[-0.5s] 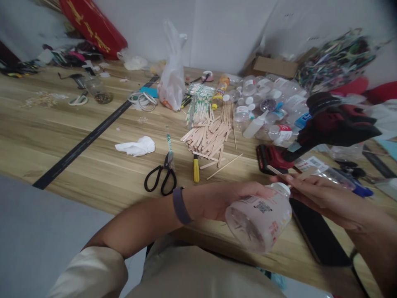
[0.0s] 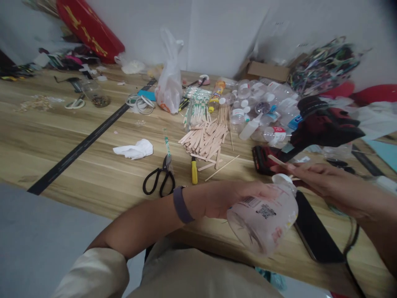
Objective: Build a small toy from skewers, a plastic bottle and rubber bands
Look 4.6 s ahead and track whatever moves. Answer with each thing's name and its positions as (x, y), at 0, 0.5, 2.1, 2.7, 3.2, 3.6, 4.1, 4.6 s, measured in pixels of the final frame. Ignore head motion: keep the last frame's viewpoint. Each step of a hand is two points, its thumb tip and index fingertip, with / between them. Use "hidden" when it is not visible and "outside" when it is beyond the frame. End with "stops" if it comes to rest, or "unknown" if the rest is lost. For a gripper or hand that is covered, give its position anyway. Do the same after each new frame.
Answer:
clear plastic bottle with pink label and white cap: hidden (262, 193) (252, 175) (251, 176) (249, 180) (247, 185) (242, 193) (243, 199)
T-shaped wooden skewer rotor: (289, 171) (281, 132) (260, 134) (260, 134) (252, 137) (268, 125) (271, 132) (281, 132)
right hand: (282, 168)/(278, 174) (273, 132)/(270, 138) (258, 130)/(256, 132) (254, 131)/(252, 131) (250, 132)/(247, 133) (263, 134)/(269, 123) (254, 145)/(242, 146) (269, 152)/(247, 146)

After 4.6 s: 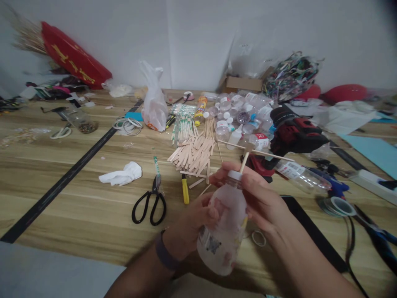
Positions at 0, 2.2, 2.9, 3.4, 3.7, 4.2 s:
clear plastic bottle with pink label and white cap: (223, 225) (238, 199) (236, 195) (232, 201) (232, 202) (223, 203)
T-shaped wooden skewer rotor: (247, 152) (241, 154) (254, 151) (266, 154) (265, 155) (265, 161)
left hand: (224, 208)/(238, 211) (218, 182)/(220, 179) (217, 223)/(222, 237) (214, 220)/(216, 239) (215, 218)/(222, 234) (206, 214)/(213, 206)
right hand: (239, 174)/(222, 166) (241, 149)/(231, 155) (260, 146)/(244, 149) (268, 161)/(252, 154) (262, 165)/(254, 162) (253, 166)/(242, 169)

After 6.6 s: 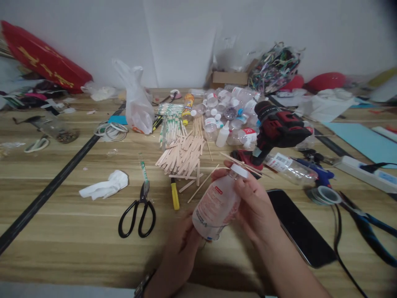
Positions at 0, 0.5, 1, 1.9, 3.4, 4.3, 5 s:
clear plastic bottle with pink label and white cap: (217, 204) (215, 207) (214, 204) (215, 205) (212, 208) (214, 210) (215, 212)
T-shaped wooden skewer rotor: (241, 164) (241, 169) (240, 169) (240, 169) hidden (244, 181) (246, 184)
left hand: (204, 221)/(213, 224) (199, 220)/(210, 220) (196, 220)/(204, 209) (196, 219)/(205, 211) unknown
right hand: (237, 177)/(228, 163) (240, 176)/(225, 170) (240, 180)/(231, 167) (249, 176)/(230, 166) (243, 182)/(223, 167) (235, 181)/(219, 170) (232, 182)/(221, 169)

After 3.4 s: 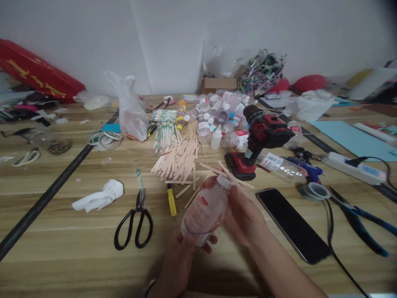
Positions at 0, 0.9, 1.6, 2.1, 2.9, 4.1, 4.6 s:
clear plastic bottle with pink label and white cap: (205, 212) (209, 213) (210, 216) (210, 216) (214, 216) (212, 208) (175, 183)
T-shaped wooden skewer rotor: hidden (237, 182) (239, 186) (240, 186) (246, 190) (218, 162) (162, 146)
right hand: (233, 185)/(214, 171) (227, 184)/(212, 174) (224, 184)/(213, 173) (227, 182)/(214, 174) (231, 187)/(218, 180) (210, 172)/(186, 172) (199, 223)/(202, 224)

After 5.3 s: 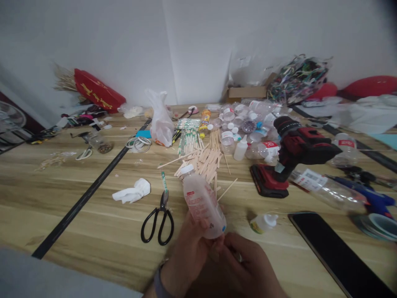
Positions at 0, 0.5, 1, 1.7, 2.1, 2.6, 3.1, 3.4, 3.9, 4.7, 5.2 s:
clear plastic bottle with pink label and white cap: (203, 204) (198, 205) (206, 209) (202, 226) (201, 229) (201, 211) (202, 206) (204, 208) (205, 211) (206, 213) (207, 215)
T-shaped wooden skewer rotor: (183, 159) (188, 158) (189, 162) (188, 168) (189, 169) (186, 162) (182, 162) (181, 163) (181, 169) (182, 172) (182, 172)
left hand: (207, 217)/(218, 209) (196, 214)/(208, 215) (212, 223)/(219, 214) (196, 239)/(215, 229) (190, 232)/(219, 223) (200, 221)/(208, 209) (204, 218)/(206, 210) (207, 223)/(209, 211) (206, 226)/(219, 223) (207, 226)/(218, 216) (207, 228)/(217, 220)
right hand: (214, 242)/(219, 259) (237, 241)/(236, 254) (217, 246)/(213, 270) (245, 226)/(240, 236) (232, 228)/(227, 238) (226, 230)/(224, 231) (216, 242)/(220, 265) (218, 239)/(223, 263) (226, 240)/(219, 260) (229, 244)/(222, 271) (227, 246)/(224, 275)

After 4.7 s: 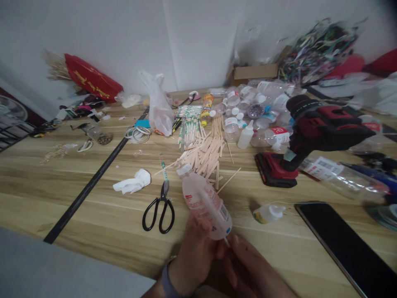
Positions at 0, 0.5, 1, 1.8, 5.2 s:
clear plastic bottle with pink label and white cap: (206, 204) (207, 206) (206, 207) (207, 209) (217, 199)
T-shaped wooden skewer rotor: (181, 161) (182, 162) (181, 163) (183, 164) (219, 159)
left hand: (206, 218)/(219, 207) (206, 221)/(218, 211) (206, 224)/(214, 207) (205, 225)/(219, 210) (218, 203)/(225, 208)
right hand: (230, 235)/(222, 260) (228, 237)/(224, 264) (230, 248)/(225, 262) (228, 241)/(227, 267) (241, 191)/(256, 208)

